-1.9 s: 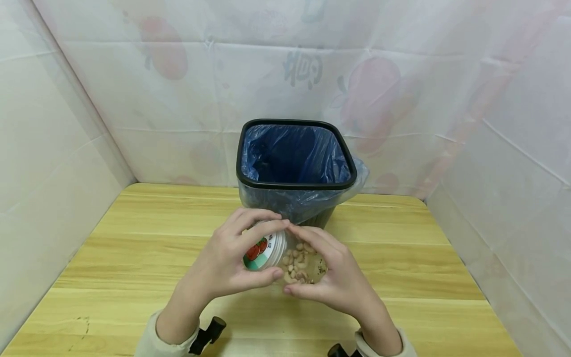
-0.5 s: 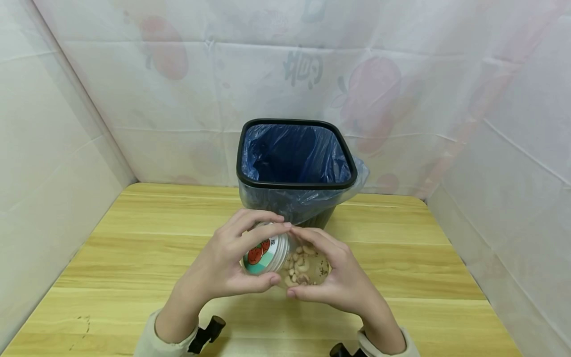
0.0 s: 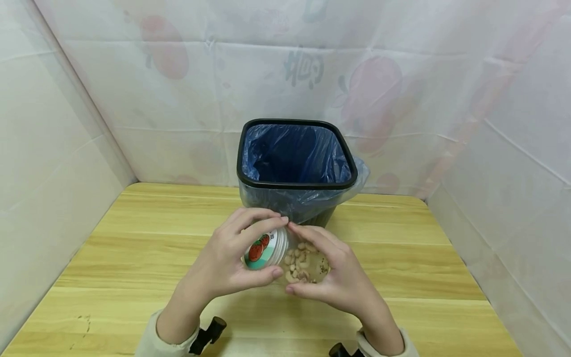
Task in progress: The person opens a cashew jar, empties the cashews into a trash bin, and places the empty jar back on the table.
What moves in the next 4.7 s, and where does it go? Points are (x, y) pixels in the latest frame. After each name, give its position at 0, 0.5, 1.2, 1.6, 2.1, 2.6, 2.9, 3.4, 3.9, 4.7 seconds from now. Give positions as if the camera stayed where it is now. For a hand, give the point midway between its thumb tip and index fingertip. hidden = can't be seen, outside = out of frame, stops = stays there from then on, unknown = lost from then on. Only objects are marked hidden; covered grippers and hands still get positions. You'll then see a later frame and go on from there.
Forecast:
left hand: (294, 246) (292, 242) (288, 260) (289, 254) (289, 246) (289, 249) (291, 260) (291, 254) (290, 245) (295, 264)

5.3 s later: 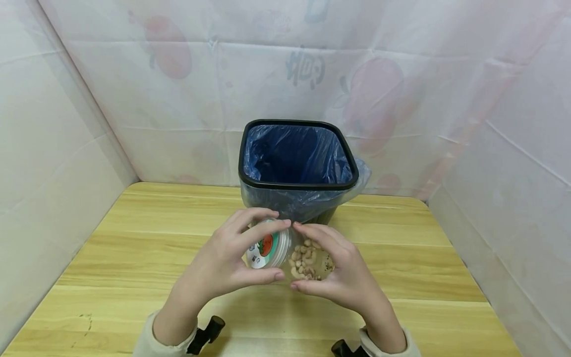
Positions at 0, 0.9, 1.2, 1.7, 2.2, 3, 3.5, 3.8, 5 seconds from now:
clear plastic jar: (302, 256) (302, 256) (302, 255) (301, 253) (301, 249) (306, 245) (307, 245) (307, 245) hidden
jar lid with red and green label: (268, 246) (267, 244) (266, 243) (254, 238) (225, 221) (220, 217) (216, 218) (215, 221) (212, 231)
cashews: (308, 261) (307, 260) (308, 259) (311, 259) (316, 255) (321, 253) (322, 252) (322, 252) hidden
left hand: (296, 252) (295, 247) (294, 247) (282, 237) (252, 223) (245, 219) (240, 220) (238, 222) (230, 232)
right hand: (301, 257) (300, 256) (301, 257) (304, 254) (309, 252) (316, 249) stops

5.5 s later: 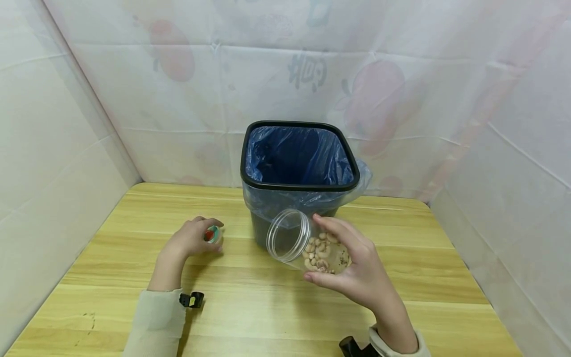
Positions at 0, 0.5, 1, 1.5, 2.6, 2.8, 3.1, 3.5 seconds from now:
left hand: (229, 238) (229, 242) (229, 244) (229, 245) (238, 199) (247, 191) (269, 188) (275, 185)

